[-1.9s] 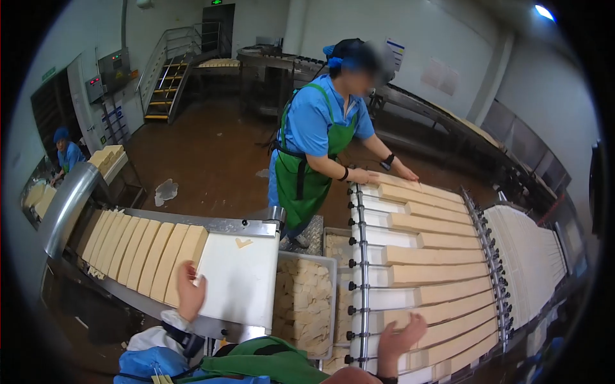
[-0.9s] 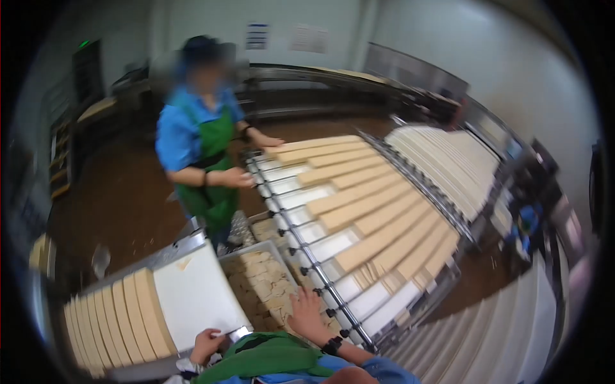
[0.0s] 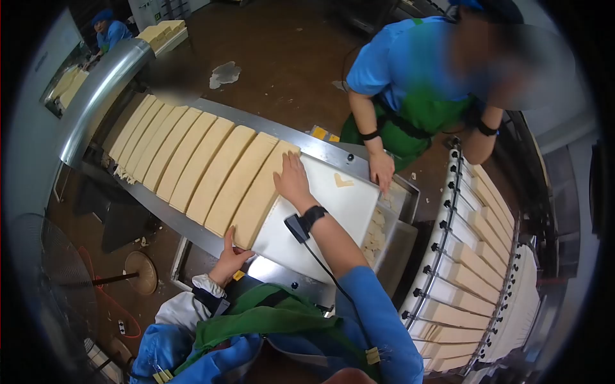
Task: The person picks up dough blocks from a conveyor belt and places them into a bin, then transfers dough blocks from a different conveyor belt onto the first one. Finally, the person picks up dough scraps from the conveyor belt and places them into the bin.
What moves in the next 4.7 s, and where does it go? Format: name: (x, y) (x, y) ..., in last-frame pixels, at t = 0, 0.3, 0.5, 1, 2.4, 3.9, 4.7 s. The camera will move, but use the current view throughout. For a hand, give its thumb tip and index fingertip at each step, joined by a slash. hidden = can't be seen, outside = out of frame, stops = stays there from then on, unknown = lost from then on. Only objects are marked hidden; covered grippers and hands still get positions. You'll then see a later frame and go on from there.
long dough block: (262, 196) (259, 200) (260, 197) (305, 233) (446, 291) (461, 298) (461, 298)
long dough block: (219, 173) (219, 173) (219, 173) (219, 173) (219, 173) (219, 173) (249, 198)
left hand: (252, 253)/(233, 228) (243, 243)/(234, 222) (248, 238)/(239, 220) (268, 250)/(268, 219) (435, 282)/(437, 266) (274, 253)/(264, 236) (241, 239)/(227, 219)
right hand: (275, 174)/(285, 153) (268, 162)/(280, 146) (271, 154)/(286, 142) (334, 235)/(350, 215) (445, 295)/(451, 296) (406, 269)/(426, 256) (259, 152)/(272, 141)

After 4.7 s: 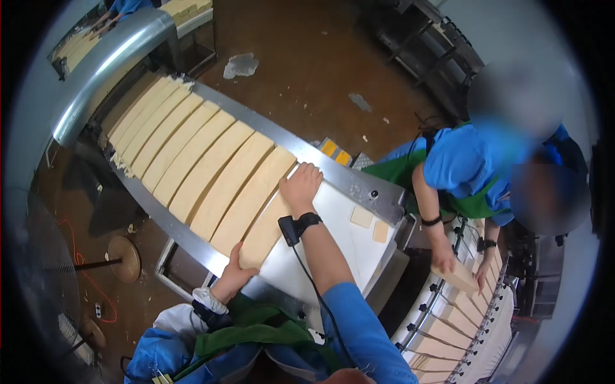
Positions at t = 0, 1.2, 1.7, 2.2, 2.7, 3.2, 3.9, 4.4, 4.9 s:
long dough block: (268, 225) (406, 376) outside outside outside outside stops
small stack of dough slices: hidden hidden hidden hidden outside (404, 371) (387, 367) (385, 366) (382, 360)
left hand: (257, 270)/(241, 244) (374, 375)/(393, 357) outside outside outside/(400, 383) (404, 370)/(408, 366) (390, 363)/(389, 361) (384, 365)/(382, 362) (381, 361)/(376, 361)
right hand: (287, 178)/(302, 168) outside/(427, 378) outside (424, 383)/outside outside outside (383, 371)/(387, 365) (383, 373)/(390, 366) (381, 363)/(385, 357)

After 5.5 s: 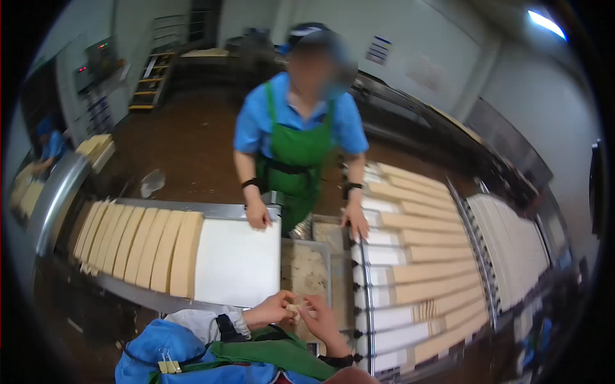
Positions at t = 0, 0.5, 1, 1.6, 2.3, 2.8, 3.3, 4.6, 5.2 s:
long dough block: (166, 251) (166, 251) (166, 251) (166, 251) (166, 251) (166, 251) (166, 251) (166, 251) (175, 237)
small stack of dough slices: (297, 308) (306, 316) (300, 312) (305, 314) (305, 308) hidden hidden hidden hidden
left hand: (293, 313)/(293, 300) (305, 320)/(307, 307) (302, 314)/(301, 304) (302, 314)/(309, 309) (300, 304)/(302, 300) (298, 303)/(294, 276) (290, 303)/(288, 285) (215, 298)/(211, 289) (191, 290)/(184, 280)
right hand: (299, 308)/(304, 296) (308, 316)/(309, 313) (330, 309)/(341, 299) (305, 318)/(305, 306) (313, 298)/(320, 287) (306, 305)/(313, 285) (291, 303)/(298, 283) (245, 286)/(239, 272) (197, 230)/(202, 216)

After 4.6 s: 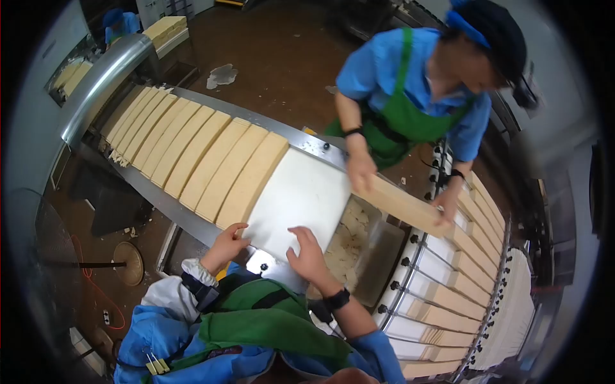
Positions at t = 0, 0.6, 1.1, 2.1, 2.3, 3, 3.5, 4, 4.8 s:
long dough block: (252, 182) (237, 175) (248, 184) (407, 266) (435, 263) (447, 270) (446, 268) (444, 297) (451, 290)
left hand: (249, 242)/(248, 228) (225, 225)/(220, 205) (239, 226)/(229, 204) (363, 262)/(375, 237) (410, 264)/(419, 239) (430, 254)/(430, 238) (422, 251)/(429, 238) (378, 267)/(384, 250) (262, 245)/(255, 225)
right hand: (291, 248)/(291, 229) (256, 151)/(269, 137) (276, 153)/(292, 145) (422, 279)/(435, 266) (443, 279)/(454, 261) (435, 266)/(438, 269) (435, 262)/(450, 261) (428, 288)/(448, 289) (323, 229)/(335, 212)

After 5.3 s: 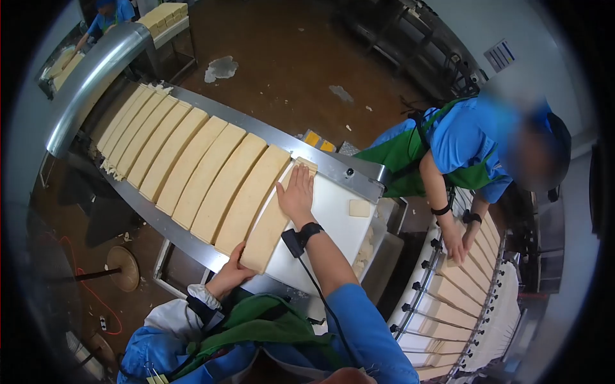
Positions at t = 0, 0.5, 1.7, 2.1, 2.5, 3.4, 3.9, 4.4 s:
long dough block: (270, 224) (282, 232) (422, 351) (423, 349) (425, 349) (425, 346) (433, 349) (433, 349)
long dough block: (228, 188) (228, 188) (228, 188) (228, 188) (228, 188) (228, 188) (228, 188) (266, 214)
thin dough scrap: hidden hidden hidden hidden hidden (408, 342) (395, 302) hidden
left hand: (256, 273)/(245, 244) (268, 271)/(262, 241) (403, 359)/(410, 341) (410, 352)/(414, 339) (410, 350)/(414, 336) (410, 345)/(415, 339) (369, 309)/(368, 301) (251, 267)/(235, 241)
right hand: (278, 183)/(297, 166) (306, 188)/(327, 179) (427, 349)/(435, 340) (442, 335)/(438, 345) (445, 343)/(446, 353) (418, 345)/(433, 343) (422, 334)/(442, 325) (281, 194)/(294, 173)

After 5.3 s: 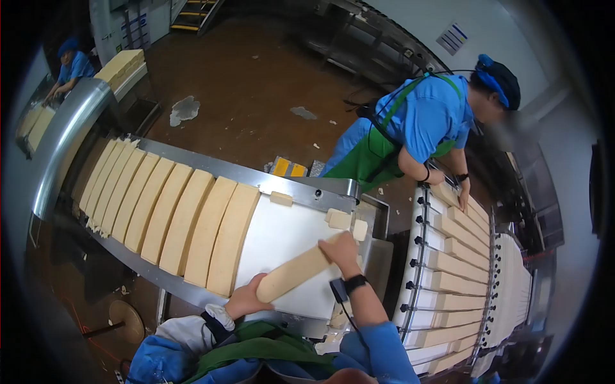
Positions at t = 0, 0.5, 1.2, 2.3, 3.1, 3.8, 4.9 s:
long dough block: (298, 271) (381, 317) (438, 357) (453, 352) stops
small square dough piece: hidden hidden hidden (431, 357) (439, 326) hidden hidden
left hand: (273, 308)/(264, 276) (339, 323)/(343, 299) (420, 364)/(423, 351) (430, 356)/(437, 349) (434, 335)/(440, 316) (365, 294)/(369, 277) (488, 308)/(514, 290)
right hand: (320, 244)/(341, 239) (394, 323)/(403, 310) (450, 345)/(451, 341) (464, 351)/(463, 351) (424, 355)/(434, 350) (395, 345)/(412, 341) (390, 347)/(410, 342)

